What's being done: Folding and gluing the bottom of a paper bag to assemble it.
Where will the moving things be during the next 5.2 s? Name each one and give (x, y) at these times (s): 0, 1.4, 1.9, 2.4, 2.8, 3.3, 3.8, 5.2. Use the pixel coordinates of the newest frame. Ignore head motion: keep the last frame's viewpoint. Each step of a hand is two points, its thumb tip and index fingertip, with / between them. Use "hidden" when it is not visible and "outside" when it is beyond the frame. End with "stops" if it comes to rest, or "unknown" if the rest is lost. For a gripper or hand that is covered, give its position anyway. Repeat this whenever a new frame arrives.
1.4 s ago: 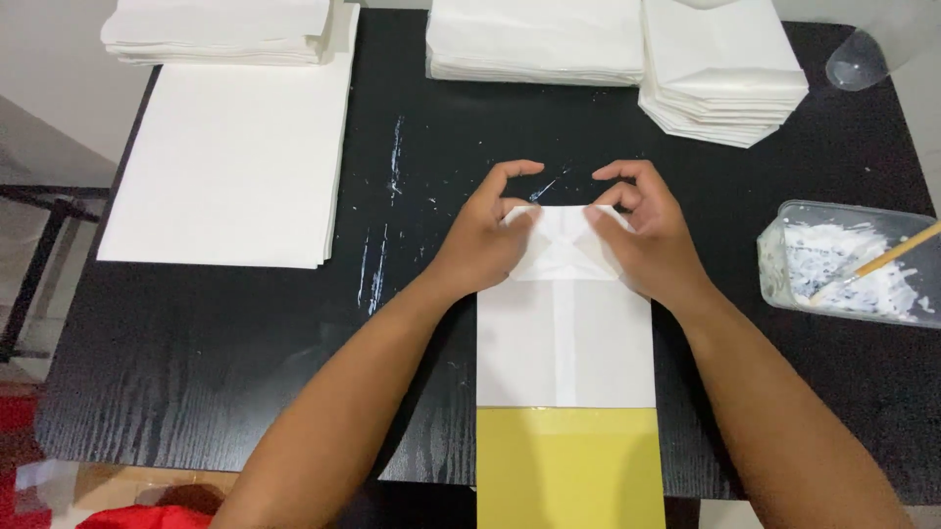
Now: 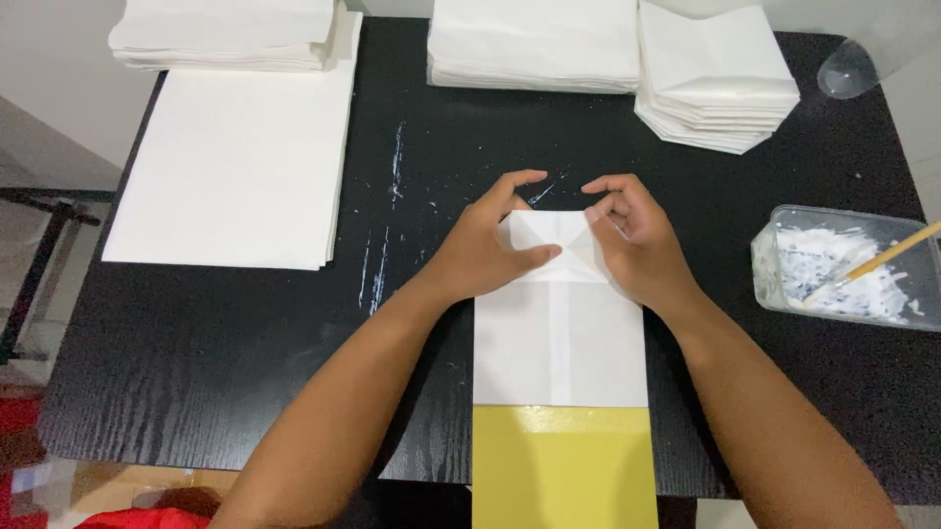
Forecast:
white paper bag: (559, 310) (554, 316) (558, 316) (562, 316) (558, 314) (560, 310) (557, 308) (576, 323)
left hand: (548, 255)/(545, 180) (527, 218)/(539, 200) (522, 216)/(538, 204) (554, 266)/(564, 230) (551, 288)/(562, 249) (548, 281)/(557, 253) (541, 234)/(548, 201) (571, 233)/(559, 194)
right hand: (597, 212)/(590, 193) (888, 328)/(892, 325) unknown

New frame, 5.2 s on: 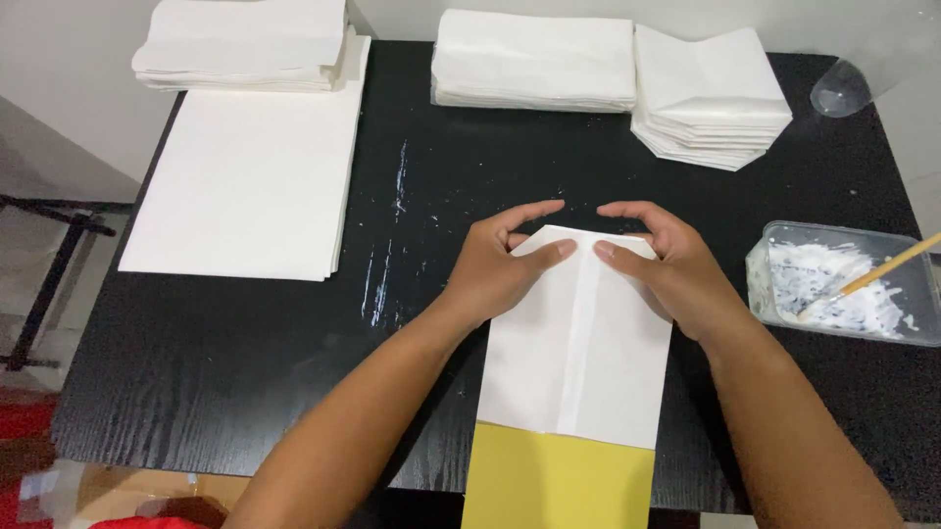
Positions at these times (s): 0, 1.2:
white paper bag: (575, 338) (700, 133)
yellow cardboard template: (559, 483) (450, 152)
left hand: (569, 251)/(559, 213) (407, 144)/(392, 130)
right hand: (599, 255)/(599, 211) (831, 164)/(825, 165)

